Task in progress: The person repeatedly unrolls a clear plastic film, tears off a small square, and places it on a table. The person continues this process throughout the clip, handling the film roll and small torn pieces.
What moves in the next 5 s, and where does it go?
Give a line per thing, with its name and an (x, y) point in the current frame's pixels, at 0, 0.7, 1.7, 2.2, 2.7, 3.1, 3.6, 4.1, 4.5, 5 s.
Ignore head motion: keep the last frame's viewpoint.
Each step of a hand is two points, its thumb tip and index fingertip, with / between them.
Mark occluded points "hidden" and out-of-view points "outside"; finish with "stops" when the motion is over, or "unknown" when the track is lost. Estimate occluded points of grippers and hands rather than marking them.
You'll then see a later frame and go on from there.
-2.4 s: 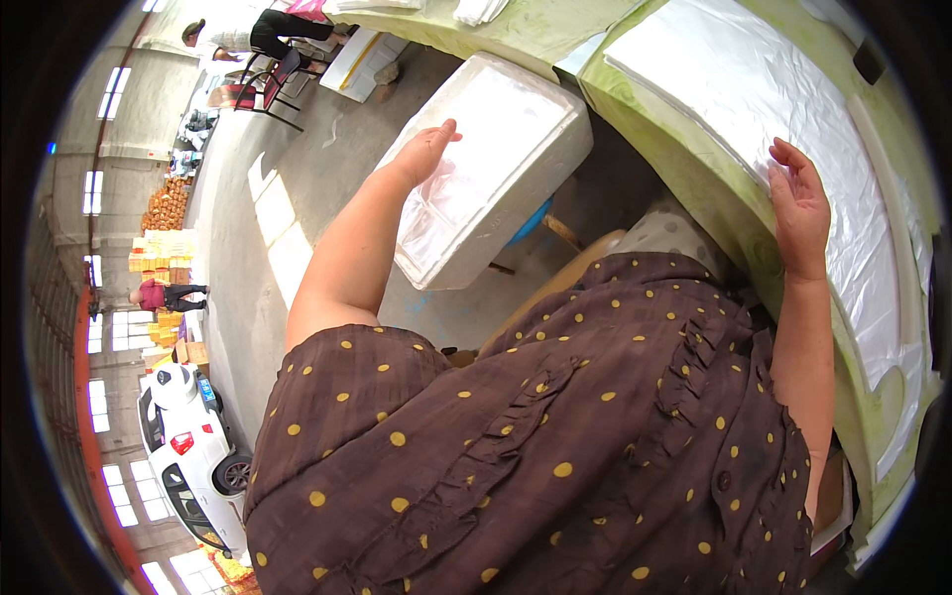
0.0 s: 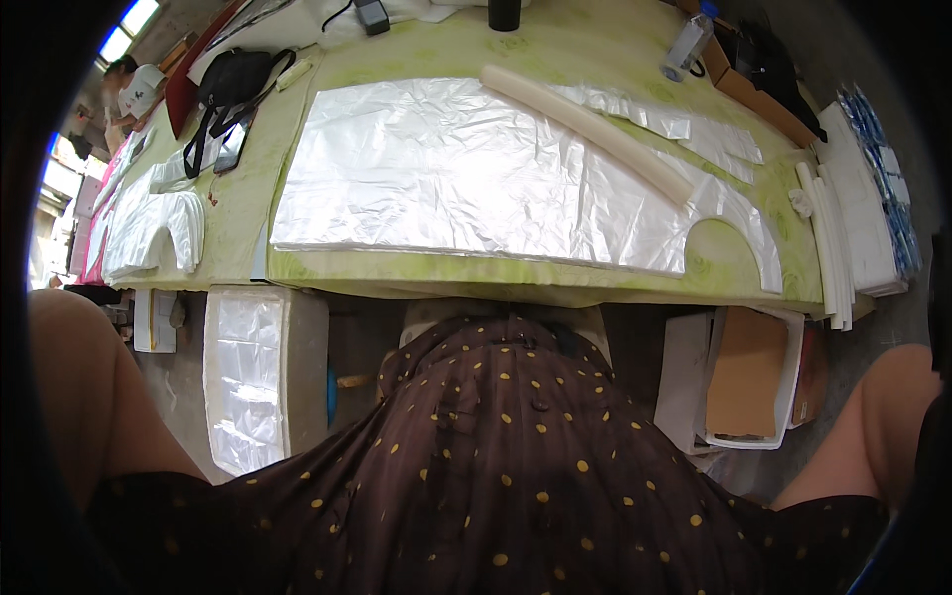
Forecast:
white plastic tube: (592, 128) (592, 128) (592, 128) (586, 133) (583, 180) (601, 185) (603, 187) (603, 187) (603, 187) (570, 183)
thin translucent plastic apron: (483, 176) (483, 176) (483, 176) (483, 176) (483, 176) (483, 176) (525, 188) (552, 172) (531, 176) (462, 184)
right hand: (831, 520)/(791, 482) (840, 472)/(875, 346) (739, 246)/(753, 177) (645, 210)/(637, 169) (571, 296)/(586, 242) (613, 313)/(617, 289) (654, 305)/(659, 288) (728, 198)/(767, 162) (678, 220)/(708, 174) (582, 302)/(582, 273)

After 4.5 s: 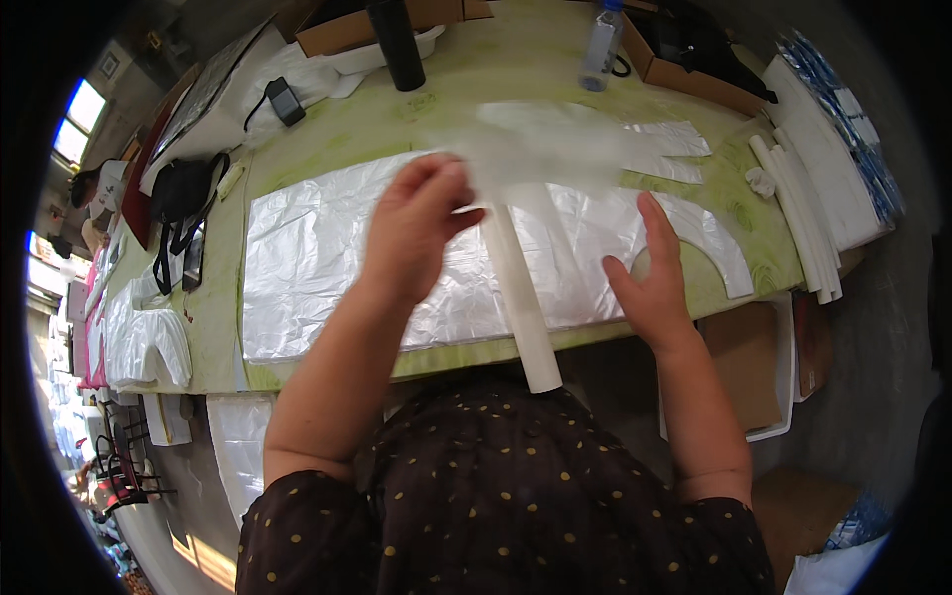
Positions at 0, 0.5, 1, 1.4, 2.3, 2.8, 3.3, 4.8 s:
white plastic tube: (515, 275) (479, 268) (474, 272) (470, 274) (468, 269) (427, 272) (425, 274) (307, 280)
thin translucent plastic apron: (461, 245) (402, 259) (418, 265) (404, 273) (406, 258) (421, 245) (420, 243) (315, 255)
left hand: (452, 174)/(454, 168) (322, 252)/(310, 232) (400, 222)/(400, 198) (392, 265)/(400, 250) (464, 261)/(473, 215) (448, 309)/(449, 263) (445, 313)/(448, 269) (339, 321)/(319, 275)
right hand: (615, 260)/(638, 203) (524, 372)/(515, 348) (516, 385)/(506, 363) (512, 388)/(502, 366) (474, 389)/(463, 363) (500, 255)/(501, 215) (506, 175)/(528, 131) (429, 411)/(422, 404)

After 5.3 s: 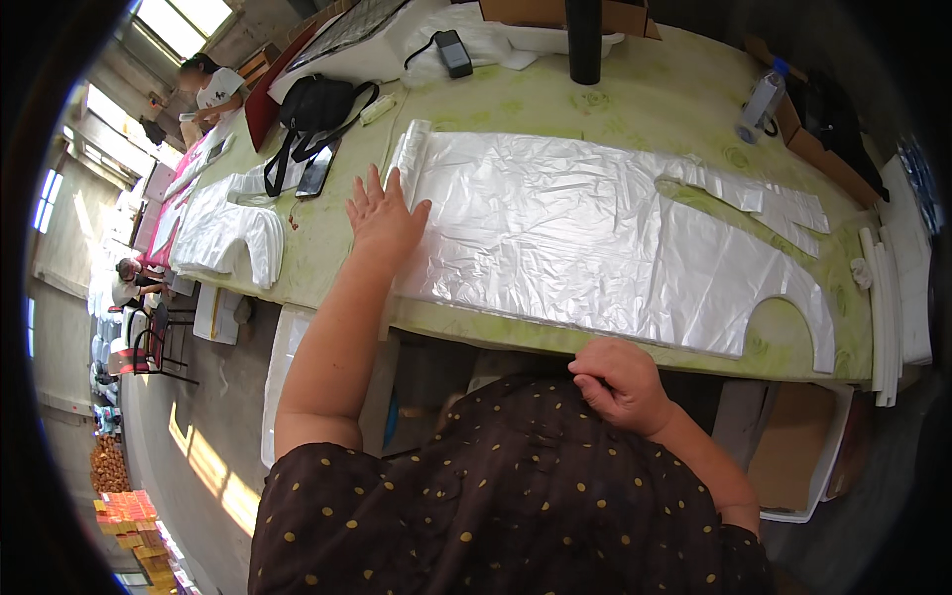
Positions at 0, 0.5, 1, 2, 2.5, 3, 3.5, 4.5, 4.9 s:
white plastic tube: (394, 220) (388, 224) (411, 215) (528, 217) (565, 223) (593, 249) (612, 286) (676, 446) (733, 351)
thin translucent plastic apron: (400, 186) (393, 198) (419, 193) (516, 188) (555, 193) (584, 226) (604, 265) (604, 257) (621, 234)
left hand: (429, 211)/(393, 174) (406, 217)/(381, 174) (409, 207)/(395, 172) (519, 180)/(530, 170) (534, 211)/(502, 175) (593, 202)/(579, 178) (570, 176)/(563, 181) (576, 161)/(563, 147) (620, 321)/(637, 250)
right hand: (575, 380)/(575, 372) (575, 377)/(576, 369) (567, 377)/(567, 369) (534, 348)/(565, 267) (575, 359)/(604, 285) (602, 370)/(614, 303) (634, 416)/(645, 349) (692, 539)/(698, 499) (723, 470)/(737, 431)

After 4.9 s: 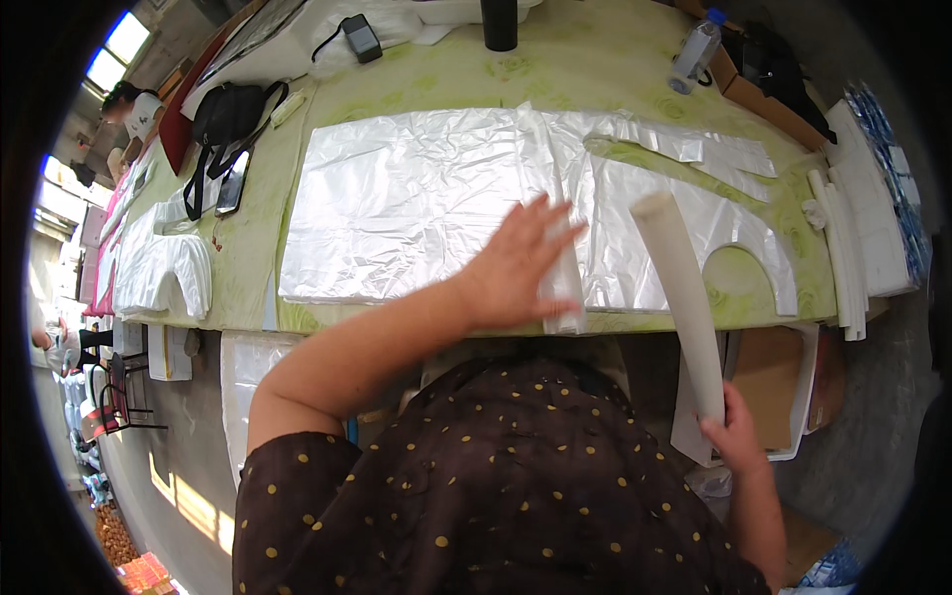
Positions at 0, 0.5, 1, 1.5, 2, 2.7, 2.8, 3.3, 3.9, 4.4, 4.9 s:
white plastic tube: (689, 305) (612, 175) (614, 156) (613, 253) (702, 223) (691, 217) stops
thin translucent plastic apron: (550, 201) (558, 234) (564, 238) (559, 271) (565, 250) (564, 249) (565, 247) (561, 236) (560, 242) (562, 265) (563, 278)
left hand: (563, 292)/(570, 215) (545, 337)/(588, 281) (535, 332)/(592, 290) (546, 179)/(552, 167) (523, 280)/(572, 249) (550, 318)/(565, 292) (559, 305)/(563, 270) (541, 283)/(538, 218) (572, 293)/(563, 224) (540, 310)/(565, 258) (528, 295)/(551, 261)
right hand: (699, 425)/(706, 384) (676, 243)/(684, 209) (677, 217)/(683, 183) (702, 289)/(699, 251) (751, 308)/(761, 271) (587, 316)/(586, 294) (585, 297)/(589, 284) (582, 254)/(587, 248) (581, 269)/(584, 252) (583, 316)/(583, 301) (599, 307)/(588, 289)

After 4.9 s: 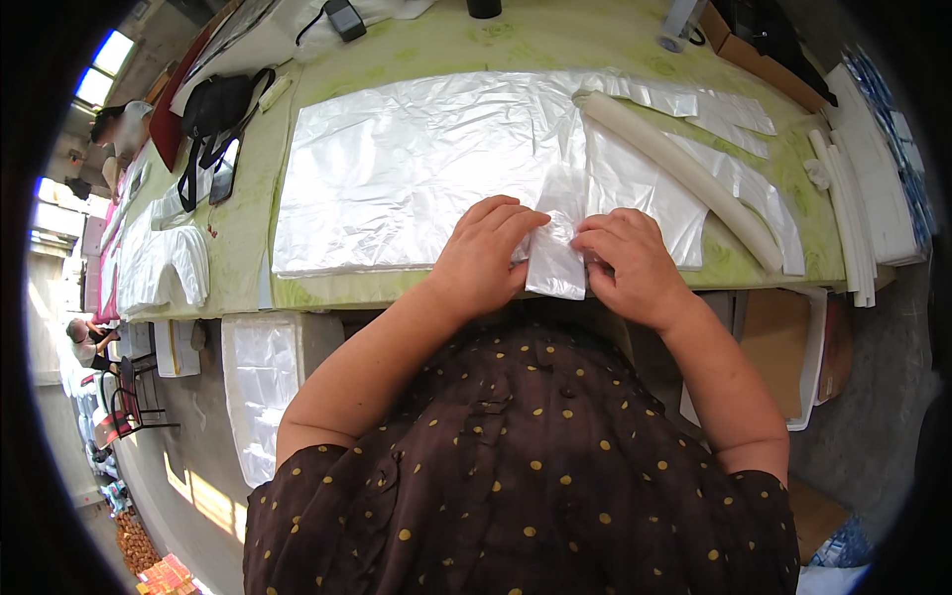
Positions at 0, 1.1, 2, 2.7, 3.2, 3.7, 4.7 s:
thin translucent plastic apron: (558, 235) (557, 200) (564, 211) (557, 199) (526, 316) stops
left hand: (523, 255)/(545, 218) (530, 213)/(521, 181) unknown
right hand: (597, 265)/(584, 246) (583, 220)/(587, 224) (582, 220)/(584, 192) (577, 216)/(579, 176) (568, 312)/(553, 272) (544, 319)/(552, 277) (555, 285)/(555, 271)

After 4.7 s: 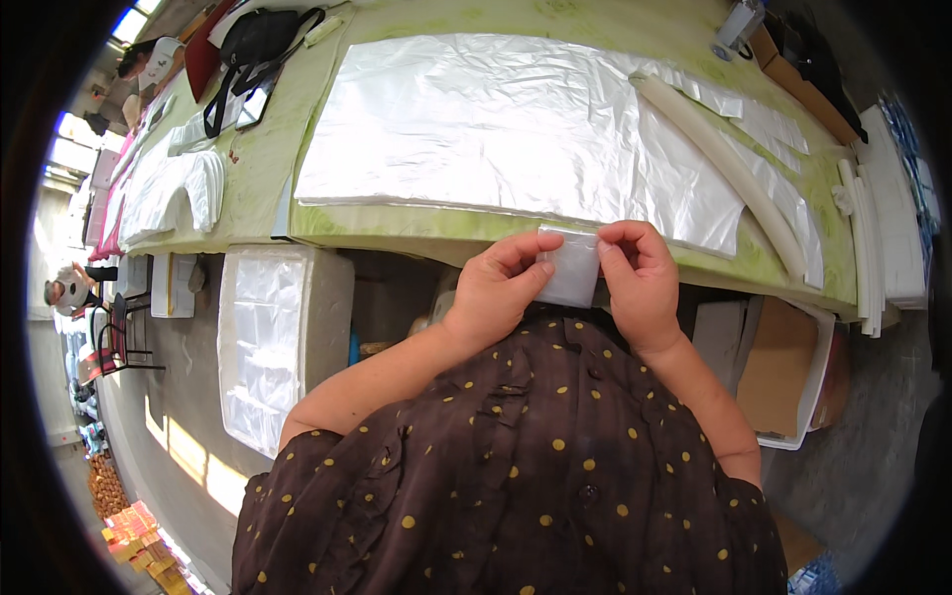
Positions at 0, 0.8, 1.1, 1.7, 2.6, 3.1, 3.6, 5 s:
white plastic tube: (732, 165) (732, 165) (732, 165) (732, 165) (608, 191) (586, 187) stops
thin translucent plastic apron: (568, 268) (290, 155) (277, 176) (277, 176) stops
thin translucent plastic apron: (521, 126) (521, 126) (521, 126) (521, 126) (521, 126) (521, 126) (554, 147) (563, 141)
left hand: (550, 269)/(557, 240) (276, 160)/(283, 136) (264, 168)/(270, 159) (279, 169)/(277, 161) (645, 187)/(649, 153) (697, 234)/(702, 210) (693, 229)/(685, 217) (748, 135)/(734, 116)
right hand: (597, 246)/(600, 232) (579, 277)/(580, 242) (577, 277)/(576, 254) (706, 223)/(708, 203) (634, 228)/(641, 191) (665, 290)/(664, 268) (678, 298)/(677, 278) (752, 197)/(769, 178)

